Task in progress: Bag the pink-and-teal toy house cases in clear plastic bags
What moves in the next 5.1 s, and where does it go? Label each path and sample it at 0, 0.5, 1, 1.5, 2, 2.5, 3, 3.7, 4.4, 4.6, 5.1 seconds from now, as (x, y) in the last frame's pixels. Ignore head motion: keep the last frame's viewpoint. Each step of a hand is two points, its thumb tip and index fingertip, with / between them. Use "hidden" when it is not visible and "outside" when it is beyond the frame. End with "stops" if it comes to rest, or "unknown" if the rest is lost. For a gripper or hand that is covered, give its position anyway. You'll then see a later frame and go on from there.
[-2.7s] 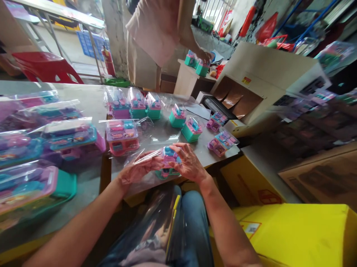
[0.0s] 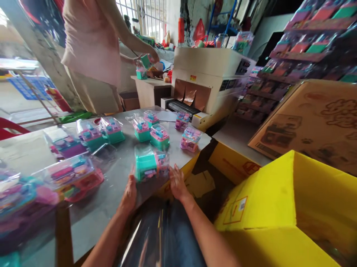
pink-and-teal toy house case: (152, 165) (152, 164) (148, 158) (146, 170) (144, 169) (121, 147) (118, 148) stops
pink-and-teal toy house case: (160, 137) (160, 137) (160, 137) (160, 137) (160, 137) (160, 136) (159, 158) (159, 162) stops
clear plastic bag: (152, 160) (153, 161) (151, 155) (146, 164) (145, 163) (122, 144) (117, 144) stops
clear plastic bag: hidden hidden hidden hidden hidden hidden hidden (146, 254) (131, 262) outside outside
left hand: (134, 173)/(139, 167) (134, 175)/(139, 171) (138, 167)/(140, 165) (127, 170)/(130, 168) (144, 172)/(141, 149) (121, 147)/(120, 131) (158, 152)/(154, 144) (141, 256)/(145, 254) (111, 258)/(123, 226) (110, 260)/(123, 230) (111, 247)/(121, 239)
right hand: (170, 173)/(167, 163) (169, 173)/(168, 162) (165, 164)/(168, 152) (156, 165)/(158, 165) (150, 176)/(155, 168) (156, 141)/(169, 129) (155, 224)/(161, 206) (149, 262)/(153, 230) (163, 250)/(162, 241) (156, 254)/(166, 249) (151, 248)/(168, 240)

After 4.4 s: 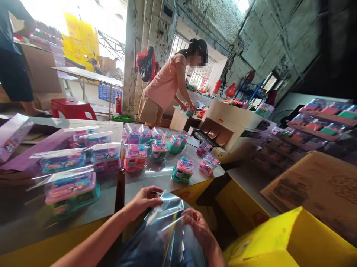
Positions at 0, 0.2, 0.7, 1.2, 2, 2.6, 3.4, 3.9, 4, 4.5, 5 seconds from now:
pink-and-teal toy house case: (183, 171) (183, 171) (183, 171) (183, 171) (183, 171) (183, 171) (183, 171) (189, 168) (190, 167) (184, 174) (182, 173)
clear plastic bag: (166, 215) (165, 222) (166, 226) (156, 194) (170, 209) (173, 199) (160, 180) (164, 169) (165, 171) (164, 171) (168, 167)
left hand: (163, 200)/(164, 194) (164, 201)/(164, 196) (163, 197)/(163, 199) (148, 177)/(146, 179) (167, 193)/(166, 186) (162, 188)/(161, 193) (164, 189)/(173, 170) (168, 181)/(173, 161) (168, 183)/(173, 161) (171, 182)/(173, 160) (174, 170)/(176, 164)
right hand: (187, 217)/(183, 217) (185, 214)/(187, 220) (181, 210)/(188, 217) (177, 248)/(173, 250) (178, 196)/(178, 202) (189, 191)/(190, 199) (179, 172)/(182, 171) unknown

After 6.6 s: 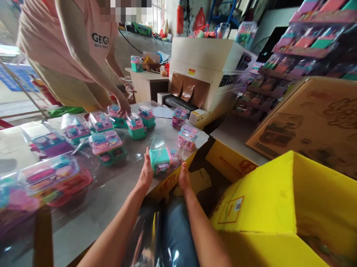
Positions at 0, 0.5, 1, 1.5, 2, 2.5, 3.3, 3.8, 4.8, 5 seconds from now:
pink-and-teal toy house case: (164, 160) (164, 156) (163, 160) (154, 157) (151, 163) (151, 166) (149, 162) (145, 159) (138, 142) (140, 144)
clear plastic bag: (165, 155) (166, 152) (164, 157) (156, 154) (150, 157) (152, 159) (150, 158) (147, 156) (140, 140) (142, 141)
left hand: (146, 156)/(150, 149) (149, 167)/(154, 163) (147, 167)/(150, 172) (140, 161)/(147, 163) (145, 173)/(144, 170) (152, 168)/(145, 145) (156, 167)/(155, 145) (150, 161)/(150, 141) (144, 141)/(145, 125) (145, 148)/(147, 136)
right hand: (184, 164)/(178, 157) (181, 169)/(176, 161) (177, 169)/(176, 159) (173, 160)/(175, 152) (165, 152)/(166, 154) (172, 159)/(169, 162) (169, 158)/(168, 159) (161, 155)/(162, 156) (188, 141)/(206, 132) (186, 143)/(195, 134)

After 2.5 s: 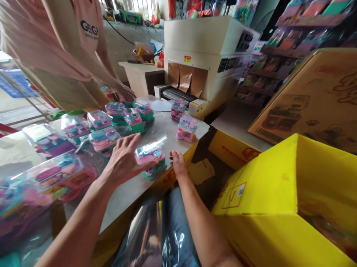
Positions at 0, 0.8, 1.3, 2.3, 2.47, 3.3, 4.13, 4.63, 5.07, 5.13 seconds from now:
pink-and-teal toy house case: (151, 159) (149, 155) (145, 153) (137, 137) (139, 138) (138, 142) stops
pink-and-teal toy house case: (134, 122) (134, 122) (134, 122) (134, 122) (134, 122) (134, 122) (158, 135) (166, 165) (128, 181) (126, 182)
pink-and-purple toy house case: (187, 128) (187, 128) (187, 128) (187, 129) (186, 128) (182, 131) (179, 129) stops
clear plastic bag: (152, 152) (150, 151) (147, 149) (139, 135) (141, 136) (137, 138) stops
left hand: (152, 160)/(143, 138) (155, 159)/(152, 137) (149, 154)/(147, 134) (142, 135)/(142, 119) (144, 142)/(144, 129) (126, 167)/(131, 162) (170, 130)/(160, 120) (161, 170)/(175, 147) (120, 193)/(125, 169) (123, 213)/(127, 190)
right hand: (172, 150)/(169, 154) (168, 149)/(168, 151) (160, 148)/(162, 149) (187, 131)/(205, 121) (185, 134)/(194, 125) (182, 133)/(196, 128) (182, 134)/(187, 131) (178, 177)/(178, 174) (154, 233)/(156, 207) (154, 233)/(157, 207)

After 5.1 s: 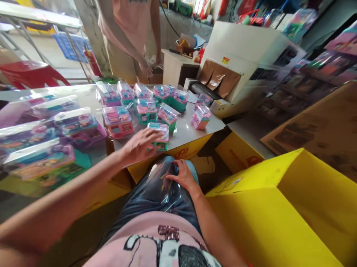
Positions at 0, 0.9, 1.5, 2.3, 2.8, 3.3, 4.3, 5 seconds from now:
clear plastic bag: hidden (193, 176) (177, 183) (171, 192) (162, 173) (160, 174) (140, 191) (147, 163)
left hand: (158, 150)/(164, 137) (154, 190)/(160, 174) (177, 179)/(181, 180) (174, 195)/(164, 192) (156, 169)/(152, 180) (154, 180)/(152, 182) (145, 180)/(155, 150) (142, 168)/(145, 128)
right hand: (166, 177)/(172, 163) (208, 185)/(205, 187) (178, 193)/(169, 173) (171, 197)/(173, 183) (175, 178)/(174, 166) (171, 171)/(173, 174) (135, 180)/(135, 158) (160, 179)/(169, 153)

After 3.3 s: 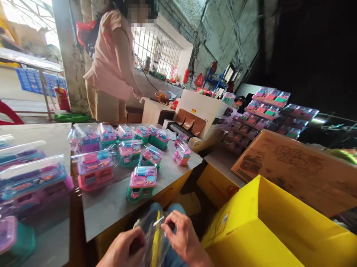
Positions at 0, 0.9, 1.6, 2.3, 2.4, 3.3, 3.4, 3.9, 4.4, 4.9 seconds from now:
pink-and-teal toy house case: (142, 183) (142, 183) (142, 183) (142, 183) (142, 183) (142, 183) (142, 183) (143, 182) (162, 175) (162, 170)
clear plastic bag: (152, 234) outside (150, 222) (149, 238) (149, 237) (135, 226) (128, 238) (107, 196) (123, 188) (129, 196)
left hand: (143, 247)/(140, 251) (151, 249)/(153, 203) (148, 231)/(144, 178) (142, 228)/(163, 208) (142, 228)/(161, 211) unknown
right hand: (164, 225)/(167, 230) (138, 252)/(141, 219) (168, 242)/(171, 204) unknown

